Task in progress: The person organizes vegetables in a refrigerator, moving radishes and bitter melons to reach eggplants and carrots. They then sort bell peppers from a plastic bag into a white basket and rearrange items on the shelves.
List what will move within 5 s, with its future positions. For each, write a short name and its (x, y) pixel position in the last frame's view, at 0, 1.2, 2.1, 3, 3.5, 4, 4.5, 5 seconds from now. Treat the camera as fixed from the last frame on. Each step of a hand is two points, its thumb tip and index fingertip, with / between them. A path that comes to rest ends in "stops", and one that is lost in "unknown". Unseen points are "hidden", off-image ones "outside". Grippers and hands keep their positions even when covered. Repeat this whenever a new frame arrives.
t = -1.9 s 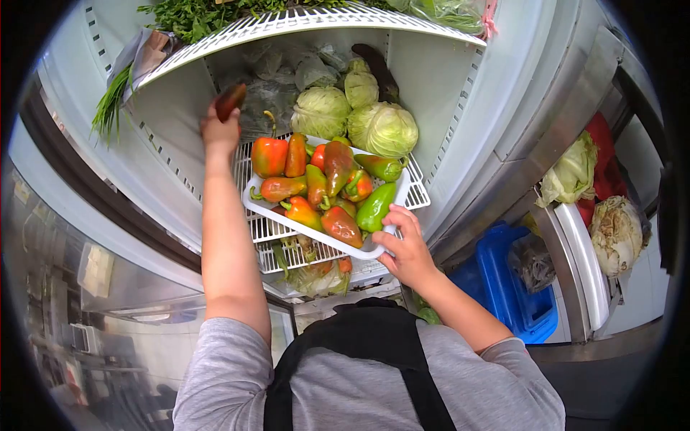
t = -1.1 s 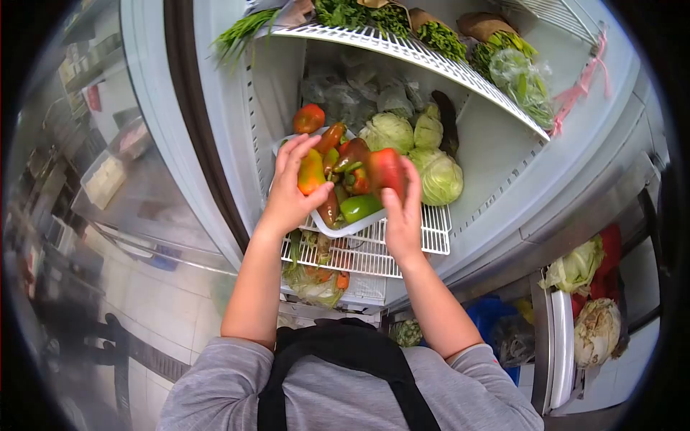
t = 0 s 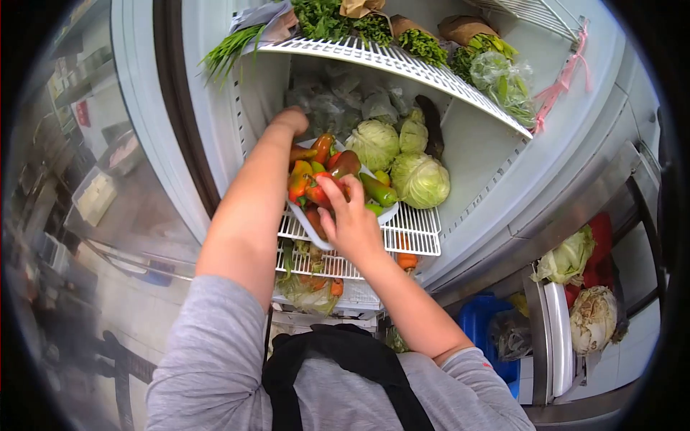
white perforated pepper basket: (336, 194) (336, 194) (336, 194) (330, 191) (323, 193) (340, 204) (382, 239) (594, 250)
round red bell pepper: hidden (337, 141) (323, 144) stops
red-green bell pepper: (322, 190) (309, 204) hidden (326, 215) stops
orange-yellow pointed pepper: (300, 180) (300, 180) (298, 168) (299, 182) (300, 183) (326, 209) stops
left hand: (305, 116)/(303, 115) (328, 147)/(326, 135) (310, 159)/(307, 138) (289, 171)/(283, 156) (306, 189)/(286, 160) (254, 178)/(265, 163) (300, 225)/(322, 206) (411, 395)/(426, 115)
right hand: (324, 209)/(322, 175) (313, 234)/(319, 203) (321, 187)/(332, 174) (378, 194)/(395, 177) (348, 221)/(362, 200) (350, 265)/(384, 244) (400, 289)/(443, 267) (632, 294)/(642, 239)

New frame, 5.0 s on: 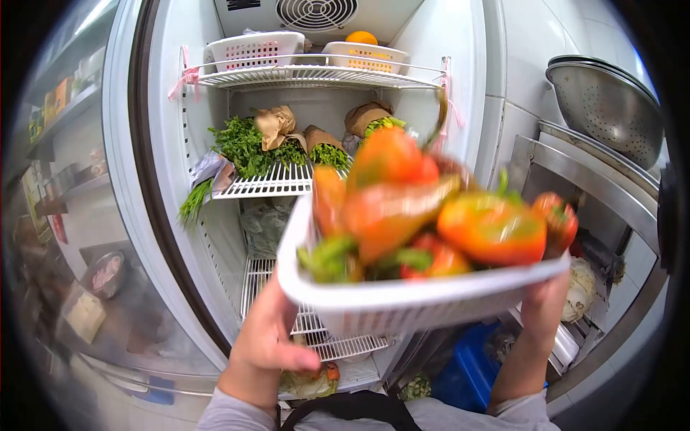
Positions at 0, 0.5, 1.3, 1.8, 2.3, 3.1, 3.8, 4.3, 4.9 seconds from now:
white perforated pepper basket: (420, 264) (336, 14) (276, 39) hidden hidden (296, 29) (281, 37) (266, 36) (277, 38)
small yellow-green pepper: (312, 275) (312, 275) (312, 275) (312, 275) (313, 270) (201, 12) (192, 5) outside (197, 6)
yellow-green pepper with orange tip: (333, 273) (333, 273) (333, 273) (333, 273) (333, 273) (329, 289) outside outside hidden
left hand: (318, 361)/(310, 234) outside/(262, 2) (228, 42)/(192, 30) (331, 200)/(303, 189) (337, 285)/(322, 270) (223, 15)/outside (210, 5)/outside outside (211, 5)/outside
right hand: (524, 261)/(537, 211) outside (320, 39)/(352, 30) (420, 252)/(439, 225) (397, 368)/(398, 355) (337, 291)/(329, 276) (400, 6)/outside (293, 1)/outside outside

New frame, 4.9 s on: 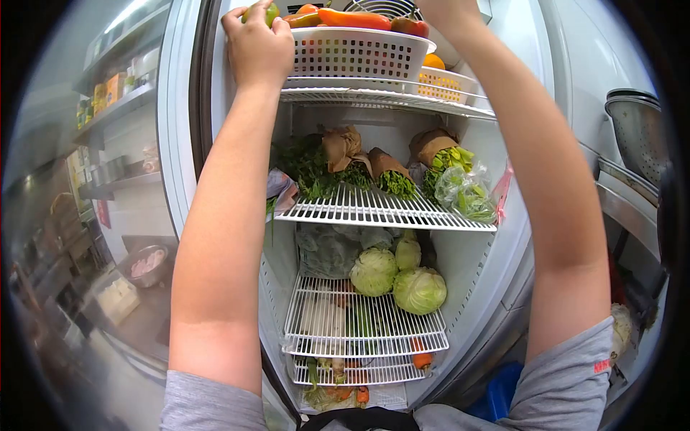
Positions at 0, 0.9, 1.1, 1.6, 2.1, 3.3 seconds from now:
white perforated pepper basket: (350, 56) (337, 57) (333, 55) (329, 53) (338, 42) (435, 48)
left hand: (277, 14)/(263, 3) (269, 28)/(256, 8) (278, 24)/(260, 4) (274, 13)/outside (258, 1)/outside outside
right hand: outside (319, 20)/(325, 7) (320, 34)/(321, 23) (324, 29)/(318, 21) (369, 7)/(366, 2) (444, 3)/outside

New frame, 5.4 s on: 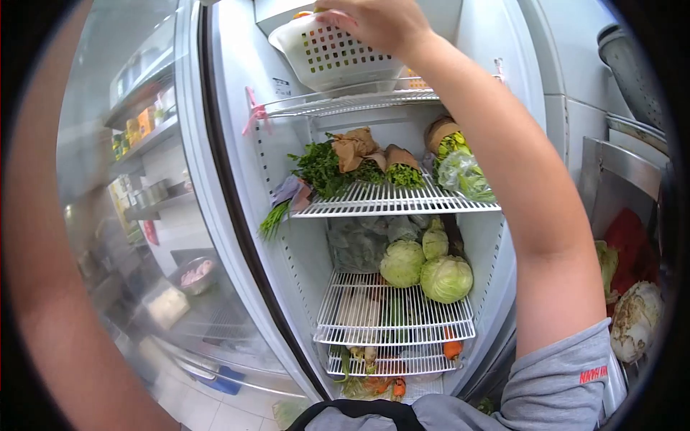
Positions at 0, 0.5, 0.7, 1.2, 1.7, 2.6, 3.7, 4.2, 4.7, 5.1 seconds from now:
white perforated pepper basket: hidden hidden (296, 93) (296, 93) (327, 81) (322, 77) (320, 78) (316, 84) (312, 91) hidden
white perforated basket with bagged produce: hidden hidden hidden (360, 48) (391, 45) (418, 40) (459, 64) (414, 60) (377, 60) (313, 73)

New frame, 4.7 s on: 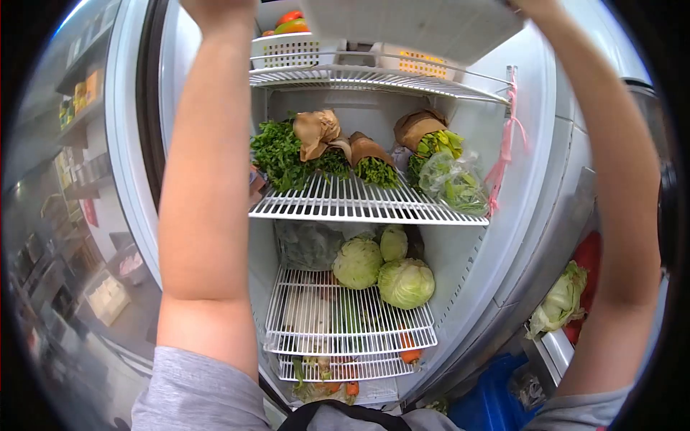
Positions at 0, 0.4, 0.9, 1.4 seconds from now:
white perforated basket with bagged produce: (410, 24) (297, 30) (337, 35) hidden
left hand: outside (230, 16)/outside outside (303, 10)/outside
right hand: outside outside (359, 43)/outside (427, 51)/outside

